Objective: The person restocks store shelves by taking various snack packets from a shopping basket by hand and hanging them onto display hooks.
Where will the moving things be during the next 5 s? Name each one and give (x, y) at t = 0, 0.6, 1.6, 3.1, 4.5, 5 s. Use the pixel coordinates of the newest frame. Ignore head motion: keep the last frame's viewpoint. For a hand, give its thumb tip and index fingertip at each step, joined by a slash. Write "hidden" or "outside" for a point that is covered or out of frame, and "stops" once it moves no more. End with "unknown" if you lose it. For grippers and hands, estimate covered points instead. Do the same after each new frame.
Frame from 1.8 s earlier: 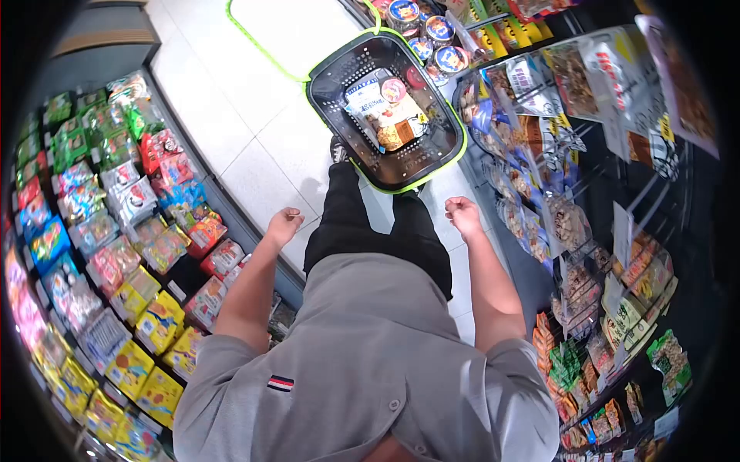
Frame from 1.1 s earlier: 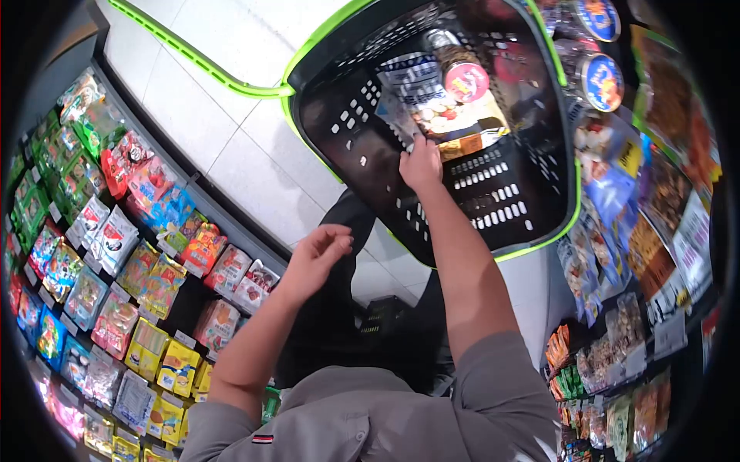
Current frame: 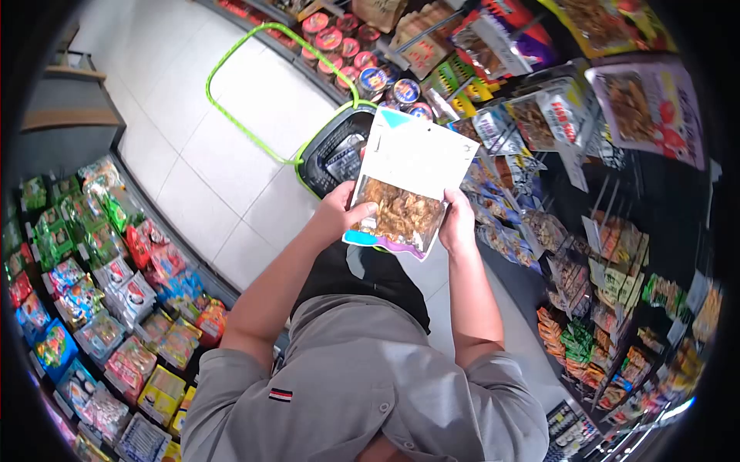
white fish skin snack packet: (409, 185) (499, 249) (360, 172) (501, 285) (423, 141) (512, 252)
left hand: (370, 208)/(369, 192) (423, 217)/(430, 198) (343, 142)/(363, 133) (392, 206)/(409, 198) (357, 155)/(378, 155) (425, 209)/(426, 215)
right hand: (447, 192)/(437, 182) (485, 221)/(480, 199) (423, 185)/(432, 162) (493, 247)/(494, 220) (449, 195)/(453, 183) (496, 236)/(493, 221)

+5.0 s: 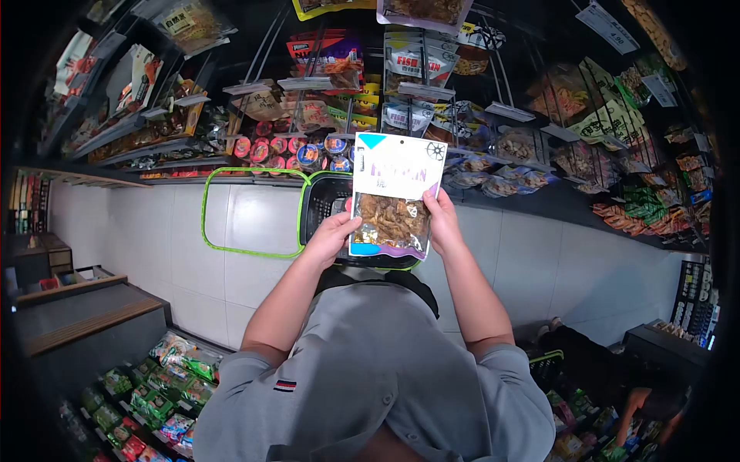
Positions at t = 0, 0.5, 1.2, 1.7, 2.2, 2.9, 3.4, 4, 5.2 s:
white fish skin snack packet: (397, 196) (387, 203) (382, 194) (382, 195) (384, 201) (384, 201) (339, 194) (389, 186) (427, 129)
left hand: (359, 218)/(367, 220) (357, 230)/(363, 230) (347, 225)/(353, 222) (344, 223)/(353, 222) (346, 228)/(355, 229) (345, 224)/(358, 228) (309, 223)/(320, 219) (362, 211)/(370, 210) (407, 107)/(406, 98)
right hand: (426, 191)/(419, 183) (418, 197)/(409, 190) (415, 189)/(407, 178) (417, 191)/(408, 179) (416, 197)/(408, 187) (411, 197)/(406, 187) (364, 187)/(363, 180) (411, 177)/(406, 171) (440, 129)/(438, 126)

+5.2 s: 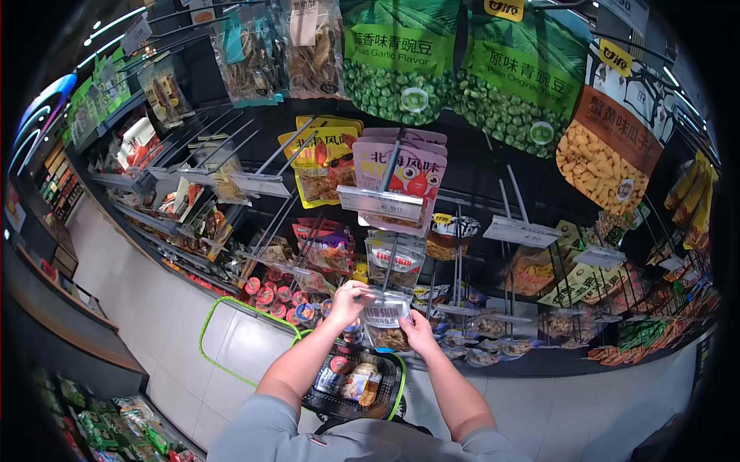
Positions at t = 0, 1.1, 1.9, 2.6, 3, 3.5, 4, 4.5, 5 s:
white fish skin snack packet: (387, 320) (396, 310) (396, 304) (392, 298) (391, 285) (392, 275) (397, 267) stops
left hand: (372, 300)/(372, 293) (380, 293)/(383, 287) (380, 290)/(382, 282) (374, 285)/(369, 265) (353, 337)/(351, 327) (322, 393)/(320, 391) (310, 413)/(309, 415) (305, 429)/(304, 430) (303, 433)/(301, 433)
right hand: (400, 320)/(401, 316) (409, 313)/(409, 306) (411, 308)/(411, 303) (412, 297)/(409, 297) (410, 281)/(406, 281) (409, 276)/(408, 274) (414, 297)/(417, 298) (397, 384)/(403, 384) (379, 393)/(384, 393)

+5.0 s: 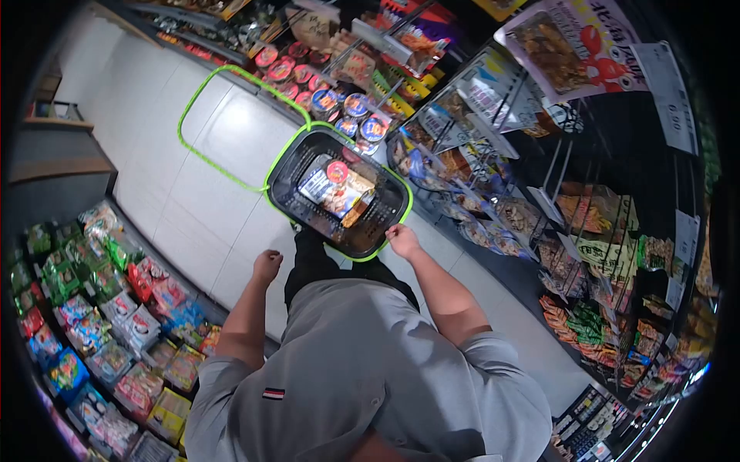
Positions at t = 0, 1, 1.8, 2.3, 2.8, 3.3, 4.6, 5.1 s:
blue and white mixed nuts bag: (330, 188) (330, 188) (330, 188) (327, 195) (309, 193) (316, 220) (296, 184) (266, 162)
orange sunflower seed packet: (357, 208) (357, 208) (357, 208) (357, 208) (357, 208) (348, 199) (384, 215) (372, 219)
left hand: (282, 257)/(278, 255) (249, 242)/(247, 243) (279, 250)/(281, 254) (275, 248)/(276, 249) (298, 227)/(299, 218) (308, 216)/(314, 213) (266, 203)/(271, 200) (235, 186)/(247, 181)
right hand: (387, 233)/(391, 234) (345, 250)/(350, 250) (338, 199)/(342, 193) (344, 198)/(351, 194) (318, 208)/(317, 207) (340, 190)/(338, 191) (387, 207)/(384, 200) (373, 223)/(373, 227)

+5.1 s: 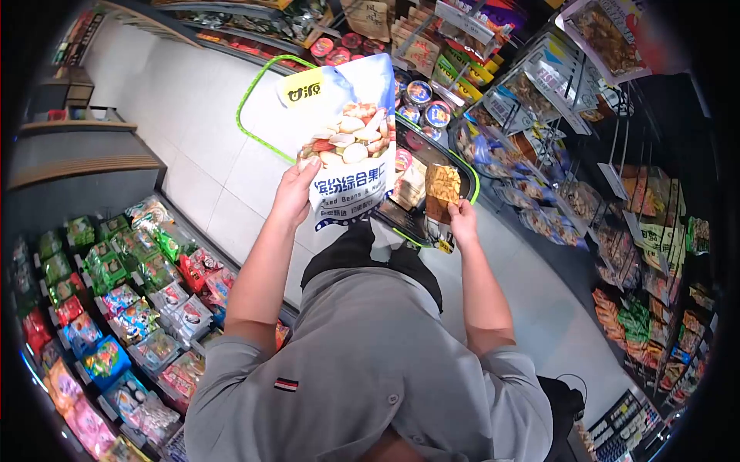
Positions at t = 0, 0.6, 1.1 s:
blue and white mixed nuts bag: (345, 139) (352, 185) (364, 206)
orange sunflower seed packet: (441, 204) (457, 231) (440, 206)
left hand: (317, 160)/(328, 156) (328, 203)/(335, 202) (336, 226)/(339, 231)
right hand: (449, 204)/(449, 208) (471, 229)/(486, 201) (451, 223)/(447, 216)

